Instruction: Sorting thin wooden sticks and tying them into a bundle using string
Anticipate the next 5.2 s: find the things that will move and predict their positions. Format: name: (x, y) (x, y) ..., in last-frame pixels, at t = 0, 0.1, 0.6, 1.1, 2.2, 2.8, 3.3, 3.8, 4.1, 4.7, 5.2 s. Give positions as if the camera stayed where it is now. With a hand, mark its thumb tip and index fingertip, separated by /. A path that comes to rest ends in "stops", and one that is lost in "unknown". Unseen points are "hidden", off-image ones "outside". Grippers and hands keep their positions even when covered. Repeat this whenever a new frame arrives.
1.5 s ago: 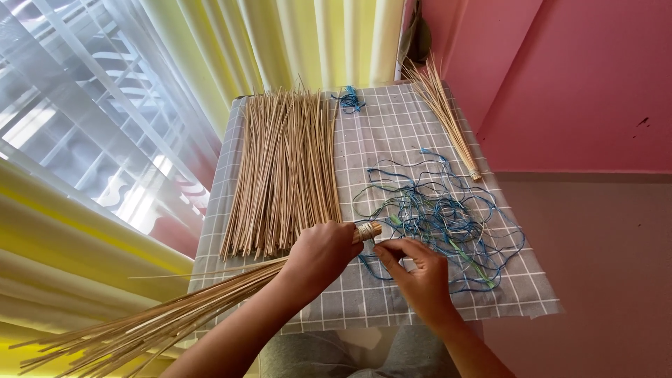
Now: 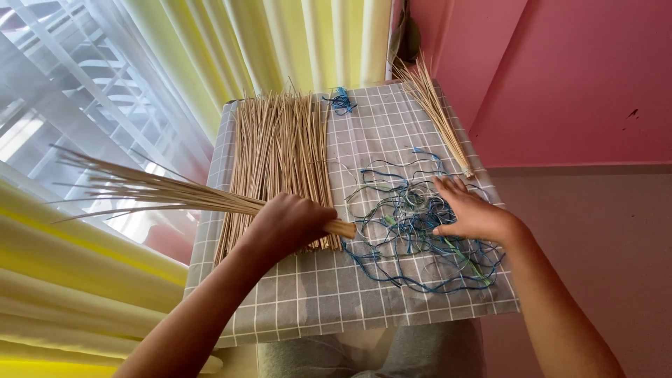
bundle of thin wooden sticks: (215, 201) (230, 202) (371, 200) (362, 139) (264, 160) (275, 171) hidden hidden hidden hidden hidden
left hand: (326, 227)/(323, 222) (329, 239)/(332, 233) (406, 318)/(393, 299) (383, 238)/(362, 226) (281, 194)/(263, 203) (287, 197)/(264, 210) (276, 184)/(269, 168) (286, 185)/(277, 167) (280, 179)/(281, 164) (322, 215)/(321, 211) (322, 203)/(321, 204)
right hand: (435, 233)/(434, 178) (439, 224)/(435, 170) (353, 227)/(356, 250) (335, 166)/(331, 186) (427, 191)/(432, 182) (285, 173)/(301, 160) (278, 177)/(291, 158) (285, 179)/(298, 163) (292, 169)/(301, 154) (337, 202)/(338, 197) (340, 209)/(339, 208)

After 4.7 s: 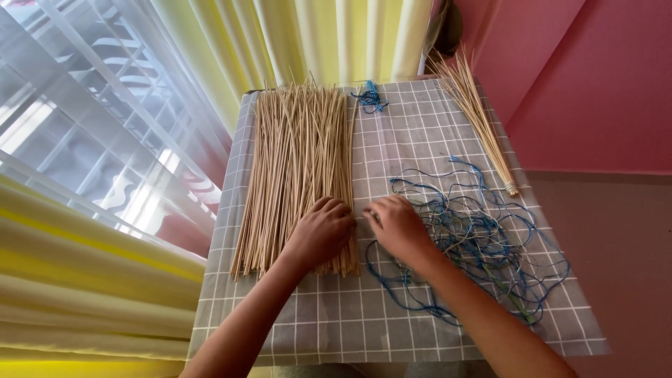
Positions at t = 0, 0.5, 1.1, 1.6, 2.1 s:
left hand: (350, 233)/(349, 227) (352, 221)/(349, 220) (357, 215)/(350, 202) (286, 164)/(315, 127) (396, 192)/(418, 172)
right hand: (367, 217)/(367, 211) (371, 229)/(369, 226) (356, 192)/(348, 184) (375, 161)/(382, 143) (391, 237)/(375, 206)

